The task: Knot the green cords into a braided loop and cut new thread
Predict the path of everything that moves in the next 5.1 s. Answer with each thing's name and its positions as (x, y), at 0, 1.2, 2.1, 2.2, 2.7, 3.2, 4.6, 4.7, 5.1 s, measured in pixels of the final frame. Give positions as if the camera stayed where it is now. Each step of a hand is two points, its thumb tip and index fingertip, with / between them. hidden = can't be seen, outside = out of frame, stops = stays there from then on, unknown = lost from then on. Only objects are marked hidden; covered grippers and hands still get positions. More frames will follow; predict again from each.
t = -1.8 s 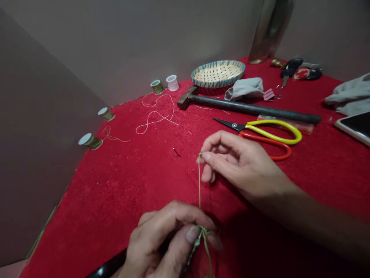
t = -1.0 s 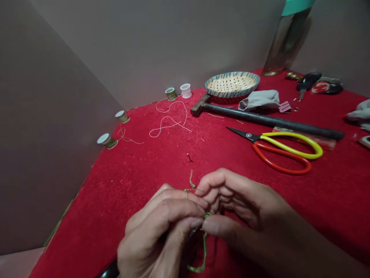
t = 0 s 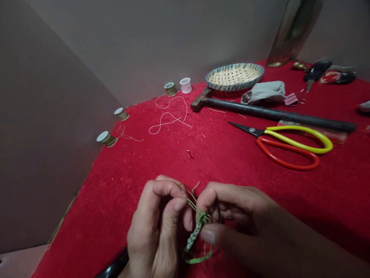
green braided cord loop: (198, 234) (202, 230) (196, 206) (200, 206) (201, 197) (197, 200) (211, 182) (210, 184) (201, 203)
left hand: (180, 195)/(189, 204) (180, 187)/(179, 193) (182, 179)/(186, 175) (191, 184)/(198, 186) (191, 196)/(199, 205) (188, 193)/(189, 197) (198, 201)/(195, 195) (193, 194)/(194, 198) (189, 197)/(198, 203)
right hand: (204, 231)/(197, 231) (204, 224)/(196, 204) (204, 196)/(200, 196) (205, 194)/(201, 196) (215, 190)/(207, 198) (214, 191)/(216, 222) (222, 161)/(219, 175) (219, 163)/(218, 178) (216, 185)/(220, 205)

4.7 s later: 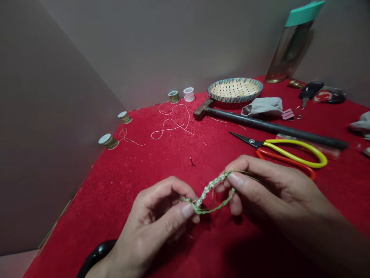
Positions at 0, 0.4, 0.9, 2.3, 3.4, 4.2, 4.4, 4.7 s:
green braided cord loop: (213, 193) (204, 212) (212, 212) (199, 234) (209, 236) (207, 230) (208, 229) (213, 235)
left hand: (196, 203)/(197, 206) (192, 205)/(201, 212) (201, 208)/(215, 222) (198, 204)/(201, 210) (202, 204)/(205, 214) (208, 211)/(204, 206) (205, 210)/(203, 214) (216, 229)/(212, 215)
right hand: (222, 173)/(221, 188) (219, 194)/(222, 214) (217, 182)/(215, 204) (206, 211)/(216, 239) (211, 213)/(210, 223) (212, 212)/(211, 211) (213, 211)/(212, 216) (214, 207)/(213, 220)

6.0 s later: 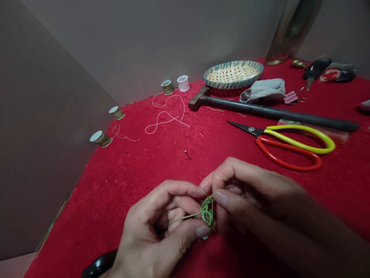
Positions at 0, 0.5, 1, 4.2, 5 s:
green braided cord loop: (207, 213) (203, 210) (199, 212) (188, 218) (213, 234)
left hand: (212, 222)/(202, 197) (206, 216)/(199, 199) (194, 202)/(197, 207) (168, 193)/(169, 207) (185, 209)/(156, 242)
right hand: (204, 191)/(205, 197) (203, 214)/(210, 218) (209, 199)/(206, 214) unknown

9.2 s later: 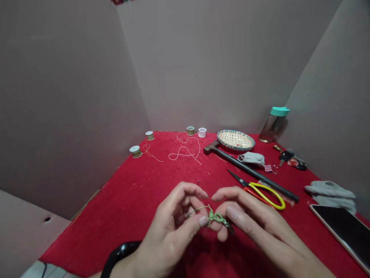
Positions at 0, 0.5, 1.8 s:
green braided cord loop: (218, 219) (214, 222) (201, 204)
left hand: (213, 211)/(206, 201) (211, 218)/(211, 200) (201, 203)/(196, 219)

